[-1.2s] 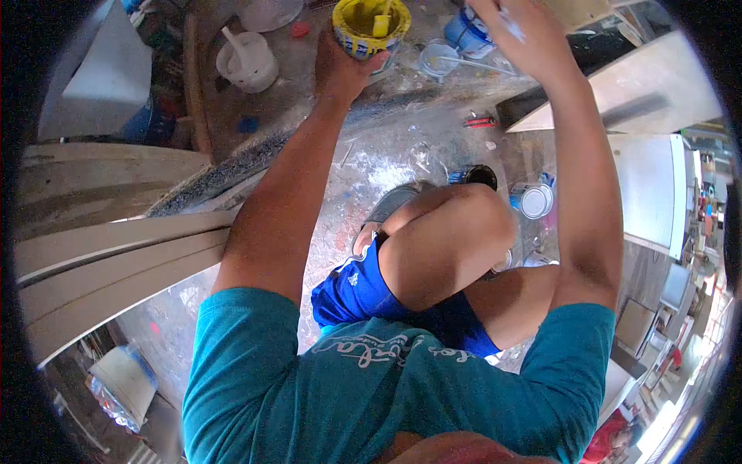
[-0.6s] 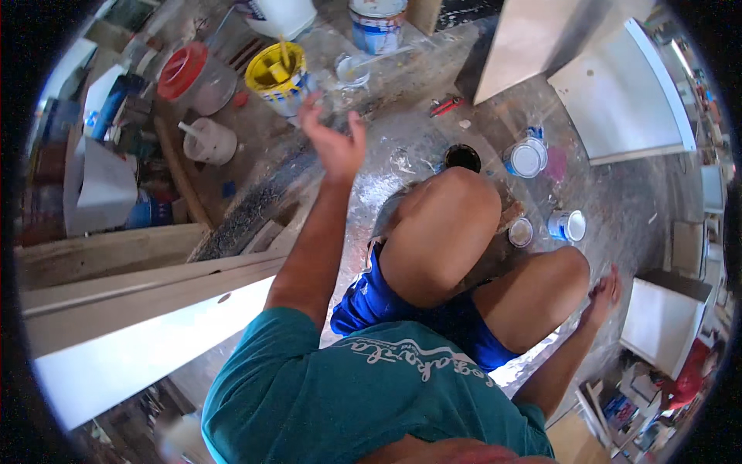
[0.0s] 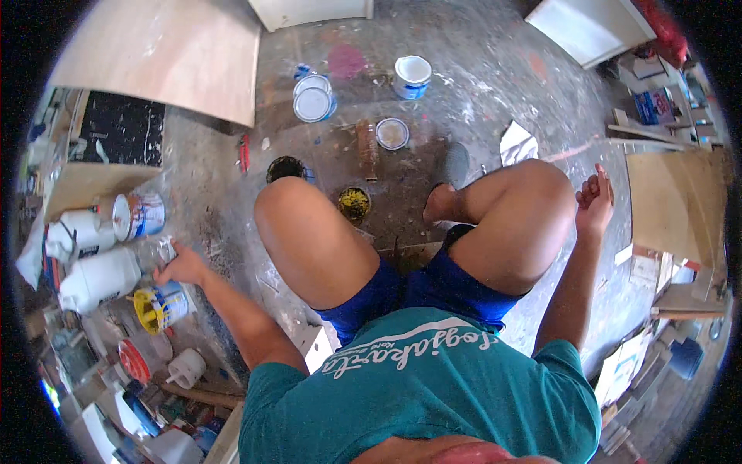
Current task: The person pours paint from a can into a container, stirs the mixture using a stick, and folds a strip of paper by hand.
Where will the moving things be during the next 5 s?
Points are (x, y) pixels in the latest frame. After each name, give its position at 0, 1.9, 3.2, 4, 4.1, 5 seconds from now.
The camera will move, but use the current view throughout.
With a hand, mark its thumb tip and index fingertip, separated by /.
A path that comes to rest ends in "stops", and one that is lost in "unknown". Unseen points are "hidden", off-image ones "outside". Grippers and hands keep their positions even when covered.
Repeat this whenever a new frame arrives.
clear plastic cup: (165, 252) (377, 73) stops
open can of white paint: (412, 77) (418, 84) (425, 61) (424, 54) (426, 54) (438, 54)
left hand: (172, 240)/(155, 269) (381, 91)/(369, 57) (383, 95)/(365, 57) (386, 95)/(369, 56) stops
right hand: (601, 172)/(596, 166) (406, 98)/(427, 71) (411, 83)/(437, 37) (413, 78)/(430, 30) (416, 75)/(432, 30) (427, 70)/(455, 30)

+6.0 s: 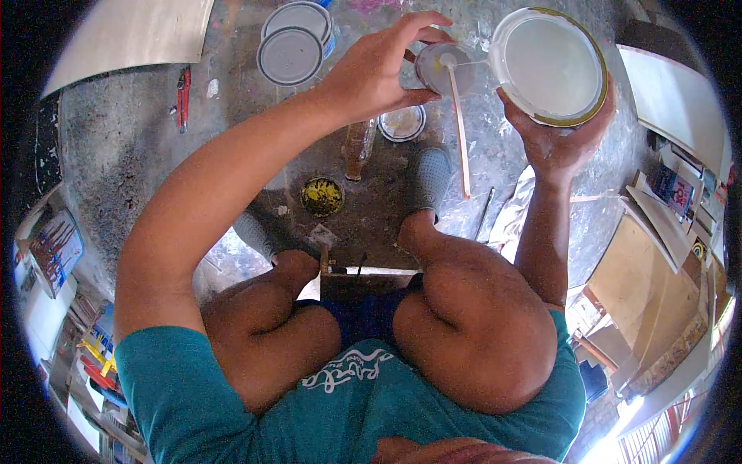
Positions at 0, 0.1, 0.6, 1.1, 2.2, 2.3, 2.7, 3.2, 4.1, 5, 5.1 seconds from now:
clear plastic cup: (442, 67) (442, 67) (446, 70) (446, 70) (446, 70) (446, 70) (448, 70) (449, 71) (441, 70) (425, 70) (426, 69)
open can of white paint: (548, 67) (551, 66) (546, 69) (542, 64) (548, 71) (545, 71) (546, 72) (549, 76) (539, 87) (507, 39) (501, 39)
left hand: (441, 99)/(450, 24) (441, 99)/(451, 26) (440, 100)/(454, 29) (441, 102)/(453, 27) (441, 100)/(456, 22) (442, 101)/(456, 25) (444, 103)/(457, 29) (443, 103)/(456, 29) (439, 102)/(449, 26) (423, 100)/(429, 27) (425, 101)/(430, 27)
right hand: (501, 94)/(598, 69) (499, 96)/(600, 70) (513, 90)/(602, 75) (512, 87)/(613, 72) (514, 86)/(606, 70) (505, 94)/(600, 67) (508, 95)/(599, 67) (512, 103)/(599, 66) (505, 113)/(588, 66) (474, 64)/(525, 39) (468, 60)/(521, 42)

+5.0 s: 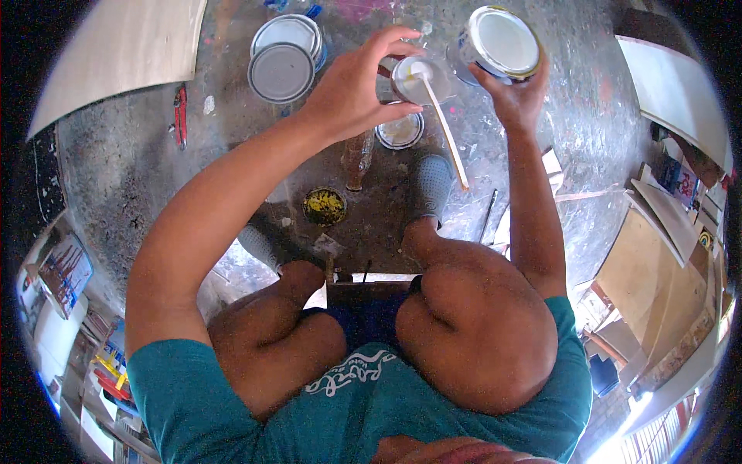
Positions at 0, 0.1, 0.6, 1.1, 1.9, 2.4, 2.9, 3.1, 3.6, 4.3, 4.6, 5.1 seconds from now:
clear plastic cup: (417, 80) (419, 79) (422, 86) (549, 294) (490, 340) (499, 341) (477, 359) (477, 357) (471, 357) (475, 360) (471, 362) (468, 330)
wooden stirring stick: (446, 131) (449, 130) (456, 143) (550, 147) (487, 418) (590, 426) (566, 435) (557, 445) (574, 453) (589, 442) (600, 436) (572, 445)
open can of white paint: (499, 46) (494, 44) (491, 74) (557, 380) stops
left hand: (418, 111)/(419, 35) (420, 112)/(420, 35) (420, 122)/(416, 33) (512, 308)/(669, 220) (470, 341)/(575, 316) (472, 331)/(590, 341) (455, 344)/(558, 375) (452, 345)/(563, 365) (448, 344)/(557, 367) (451, 347)/(564, 373) (447, 349)/(556, 378) (432, 329)/(551, 308)
right hand: (469, 68)/(521, 38) (464, 63)/(517, 41) (457, 80)/(513, 66) (595, 196)/(621, 179) (503, 402)/(489, 433) (568, 434)/(564, 421) (556, 449)/(550, 423) (551, 457)/(543, 436) (550, 462)/(537, 447) (559, 451)/(557, 433) (571, 452)/(564, 420) (553, 458)/(542, 437)

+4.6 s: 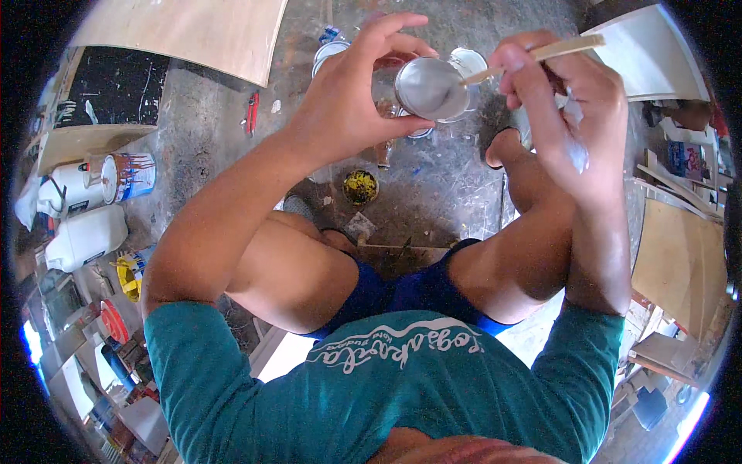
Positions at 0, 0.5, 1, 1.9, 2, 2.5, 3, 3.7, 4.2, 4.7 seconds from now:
clear plastic cup: (430, 89) (427, 87) (428, 87) (427, 85) (425, 82) (393, 45) (389, 43) (414, 64) (424, 79) (425, 79)
wooden stirring stick: (530, 58) (511, 67) (511, 70) (520, 52) (515, 71) (497, 48) (463, 31) (489, 27) (503, 29) (499, 31)
left hand: (429, 126)/(425, 20) (419, 124)/(421, 21) (423, 121)/(424, 23) (425, 118)/(420, 18) (420, 115)/(414, 17) (395, 76)/outside (392, 77)/outside (410, 98)/(397, 9) (421, 115)/(416, 18) (422, 116)/(418, 18)
right hand: (503, 58)/(493, 68) (494, 65)/(479, 70) (498, 70)/(476, 74) (499, 57)/(486, 61) (500, 63)/(484, 68) (487, 42)/(470, 37) (448, 39)/(435, 34) (476, 30)/(477, 33) (482, 32)/(481, 35) (488, 29)/(478, 37)

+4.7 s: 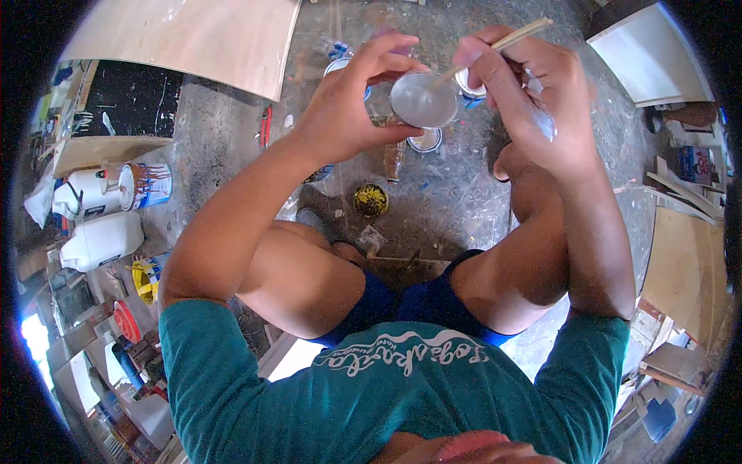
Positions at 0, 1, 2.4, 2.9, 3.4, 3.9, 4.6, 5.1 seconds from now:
clear plastic cup: (422, 100) (423, 104) (424, 104) (426, 105) (421, 101) (423, 100) (414, 98) (413, 70)
wooden stirring stick: (488, 51) (497, 59) (485, 61) (493, 57) (496, 55) (486, 75) (460, 64) (499, 46)
left hand: (421, 136)/(414, 40) (424, 136)/(416, 45) (417, 134)/(419, 52) (426, 139)/(423, 47) (420, 135)/(410, 36) (414, 137)/(415, 46) (412, 131)/(405, 32) (437, 106)/(414, 9)
right hand: (477, 50)/(469, 57) (471, 58)/(465, 72) (459, 67)/(450, 70) (476, 59)/(469, 67) (469, 65)/(466, 72) (463, 72)/(465, 84) (481, 56)/(475, 76) (513, 44)/(502, 30)

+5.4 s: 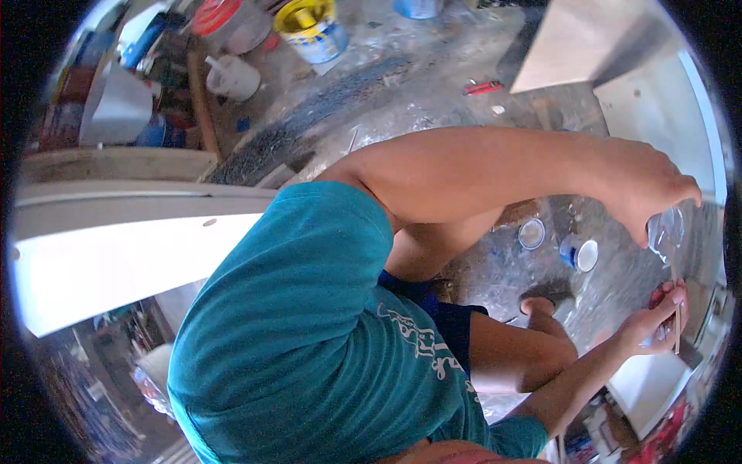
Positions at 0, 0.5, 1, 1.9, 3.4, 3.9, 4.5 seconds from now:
clear plastic cup: (665, 230) (474, 49) (397, 33) (388, 35) stops
wooden stirring stick: (676, 304) (511, 61) (419, 10) stops
white paper strip: hidden hidden hidden hidden hidden outside (340, 11)
left hand: (642, 245)/(690, 206) (481, 81)/(457, 23) (415, 48)/(374, 18) (324, 16)/(274, 18) unknown
right hand: (679, 289)/(678, 281) (509, 63)/(506, 56) (453, 53)/(483, 42) (596, 148)/(597, 130) (506, 103)/(511, 79) (476, 80)/(482, 59) (413, 6)/(416, 10)

